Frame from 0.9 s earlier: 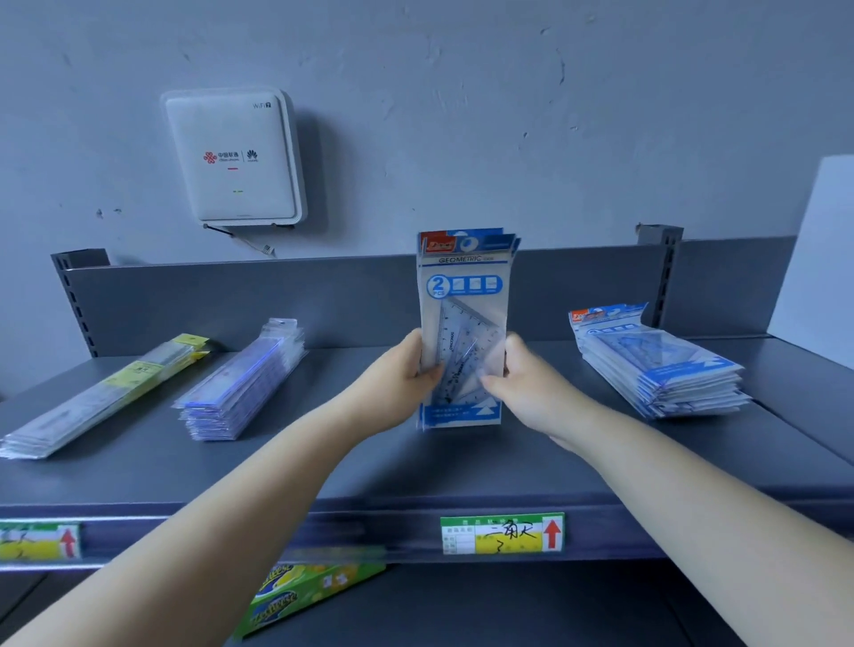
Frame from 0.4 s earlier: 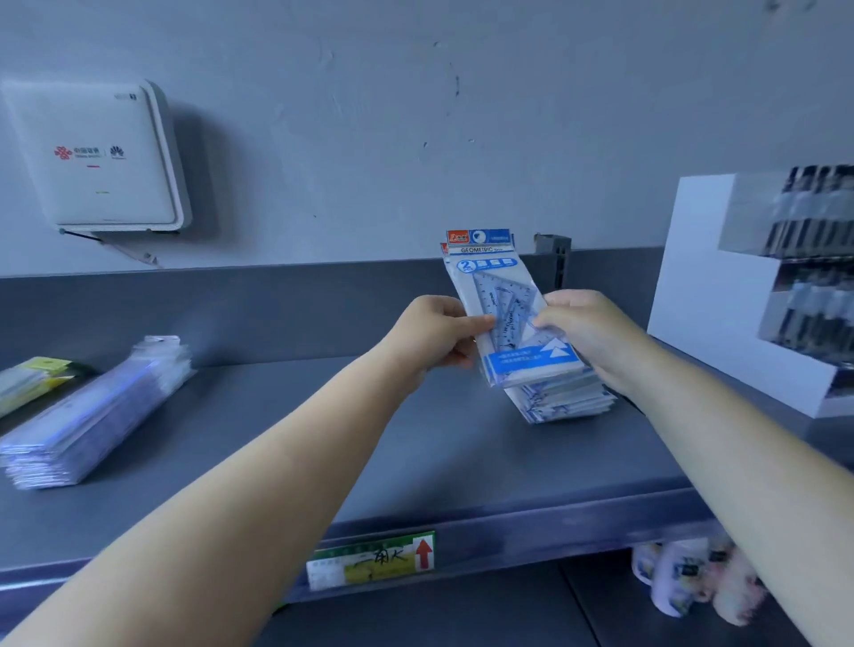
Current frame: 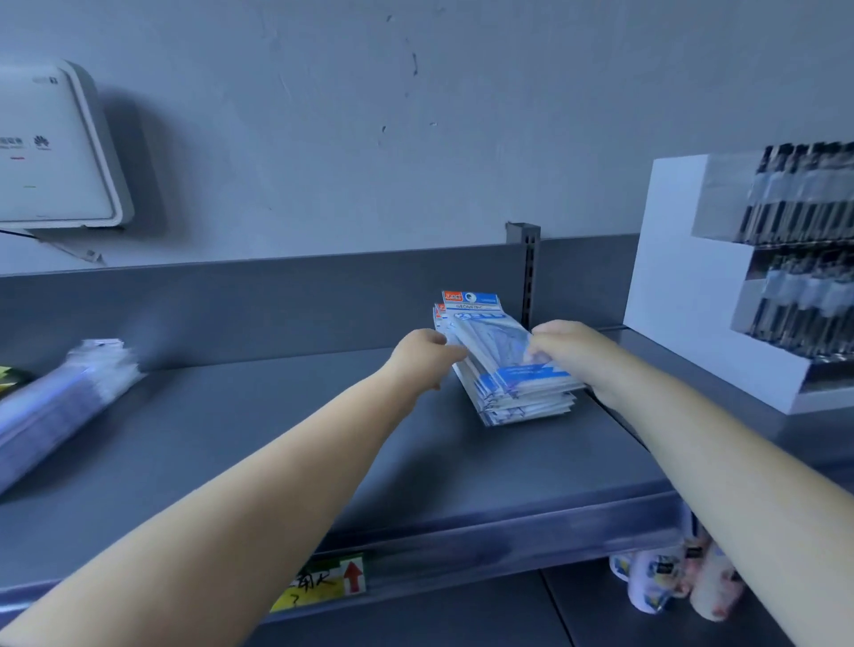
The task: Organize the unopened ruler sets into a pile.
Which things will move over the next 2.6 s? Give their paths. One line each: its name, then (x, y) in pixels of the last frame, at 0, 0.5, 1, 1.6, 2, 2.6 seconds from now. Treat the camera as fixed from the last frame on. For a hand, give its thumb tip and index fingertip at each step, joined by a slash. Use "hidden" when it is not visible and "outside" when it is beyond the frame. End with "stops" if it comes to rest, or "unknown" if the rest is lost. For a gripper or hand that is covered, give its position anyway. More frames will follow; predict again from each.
small bunch of blue triangle ruler packs: (499, 344) (449, 346) (310, 356) (310, 353) (307, 355) (299, 357)
thick stack of blue triangle ruler packs: (514, 399) (461, 404) (312, 416) (298, 418) (296, 418) (290, 422)
left hand: (462, 350)/(458, 348) (420, 350)/(439, 360) (287, 338)/(323, 355) (278, 360)/(324, 364) (226, 390)/(268, 399) (257, 410)/(294, 400)
right hand: (526, 355)/(530, 359) (470, 361)/(459, 378) (326, 366)/(315, 373) (324, 367)/(310, 377) (325, 391)/(334, 399) (331, 405)/(334, 405)

